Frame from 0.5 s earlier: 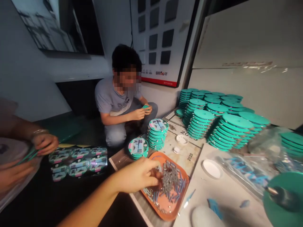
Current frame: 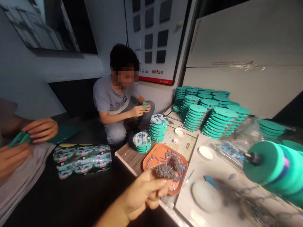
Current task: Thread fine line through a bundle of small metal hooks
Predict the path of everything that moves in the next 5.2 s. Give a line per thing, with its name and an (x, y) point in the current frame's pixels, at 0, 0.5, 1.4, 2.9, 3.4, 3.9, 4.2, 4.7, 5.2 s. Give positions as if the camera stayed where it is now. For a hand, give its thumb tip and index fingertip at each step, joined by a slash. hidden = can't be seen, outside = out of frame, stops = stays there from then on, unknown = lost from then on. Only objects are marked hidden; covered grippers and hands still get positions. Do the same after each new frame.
round bundle of grey metal hooks: (165, 172) outside outside outside outside outside outside outside outside
left hand: (169, 181)/(165, 181) outside outside outside outside outside outside outside outside

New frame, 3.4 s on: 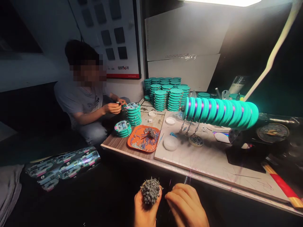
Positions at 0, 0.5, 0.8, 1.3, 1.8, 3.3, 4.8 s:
round bundle of grey metal hooks: (151, 191) (151, 195) (150, 193) (149, 193) (151, 197) (146, 144) (146, 144)
fine purple line: (168, 191) (170, 187) (168, 190) (169, 189) (171, 186) (173, 180) (169, 184)
left hand: (158, 191)/(149, 186) (157, 196)/(146, 189) (159, 193)/(146, 188) (158, 192)/(145, 188) (157, 198)/(145, 188) (151, 125)/(149, 126) (167, 195)/(165, 194)
right hand: (170, 202)/(167, 202) (173, 196)/(171, 199) (167, 202)/(165, 202) (169, 201)/(165, 202) (173, 194)/(171, 197) (181, 186)/(178, 187) (172, 190)/(171, 190)

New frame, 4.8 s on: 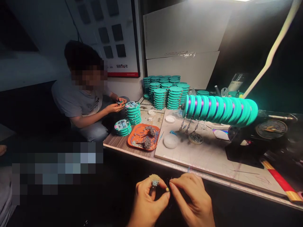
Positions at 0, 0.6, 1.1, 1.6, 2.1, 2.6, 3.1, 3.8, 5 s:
oblong bundle of grey metal hooks: (151, 132) (151, 132) (151, 132) (151, 132) (151, 132) (151, 132) (151, 132) (151, 132) (136, 122)
small cluster of pale blue beads on wires: (155, 183) (155, 182) (152, 180) (155, 187) (153, 184) (153, 184) (154, 186) (146, 179) hidden
left hand: (167, 192)/(166, 191) (168, 192)/(166, 192) (165, 190)/(163, 189) (160, 188)/(163, 190) (163, 189)/(163, 190) (165, 191)/(163, 190) (161, 190)/(163, 191) (158, 188)/(159, 198) (142, 129)/(138, 129)

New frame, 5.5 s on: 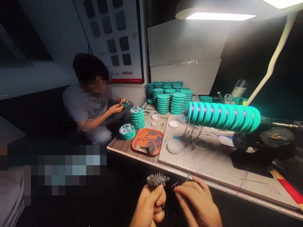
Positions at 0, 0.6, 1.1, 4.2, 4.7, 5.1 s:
oblong bundle of grey metal hooks: (157, 180) (147, 136) (144, 135) (154, 202) (153, 202) (155, 192)
small cluster of pale blue beads on wires: hidden hidden hidden (144, 201) (142, 200) (143, 191)
left hand: (163, 183)/(162, 189) (152, 136)/(148, 142) (148, 136)/(148, 140) (165, 199)/(160, 201) (163, 195)/(157, 194) unknown
right hand: (181, 195)/(175, 194) (156, 143)/(154, 147) (151, 138)/(150, 142) (176, 197)/(173, 195) stops

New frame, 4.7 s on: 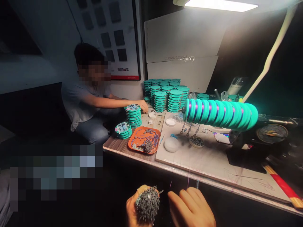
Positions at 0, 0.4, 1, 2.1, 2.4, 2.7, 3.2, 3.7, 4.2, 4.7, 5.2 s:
oblong bundle of grey metal hooks: (149, 204) (152, 194) (156, 178) (143, 133) stops
small cluster of pale blue beads on wires: (138, 202) (139, 192) (141, 176) (156, 182) (155, 182) (155, 182) (155, 185) (155, 185) (153, 184) (158, 185) (157, 186)
right hand: (174, 198)/(170, 196) (173, 198)/(169, 195) (177, 196)/(174, 203) (177, 197)/(171, 197) (176, 195)/(170, 195) (174, 192)/(170, 196) (171, 196)/(171, 198) (172, 195)/(169, 189) (177, 193)/(172, 195) (175, 191)/(170, 192) (176, 192)/(171, 192)

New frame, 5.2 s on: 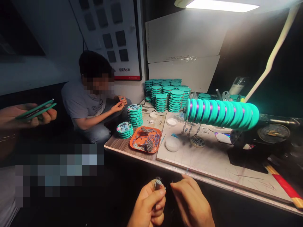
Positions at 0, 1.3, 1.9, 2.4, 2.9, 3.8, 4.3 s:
small cluster of pale blue beads on wires: (158, 184) (151, 187) (149, 185) hidden hidden (171, 204) (153, 166)
fine purple line: (171, 185) (172, 187) (171, 187) (182, 172) (206, 141) (199, 147) (185, 177)
left hand: (167, 187)/(161, 193) (169, 193)/(164, 195) (165, 185)/(163, 186) unknown
right hand: (176, 191)/(171, 190) (178, 195)/(175, 200) (179, 192)/(175, 197) (193, 179)/(183, 176) (214, 142)/(210, 138) (206, 139)/(203, 144) (207, 159)/(209, 160)

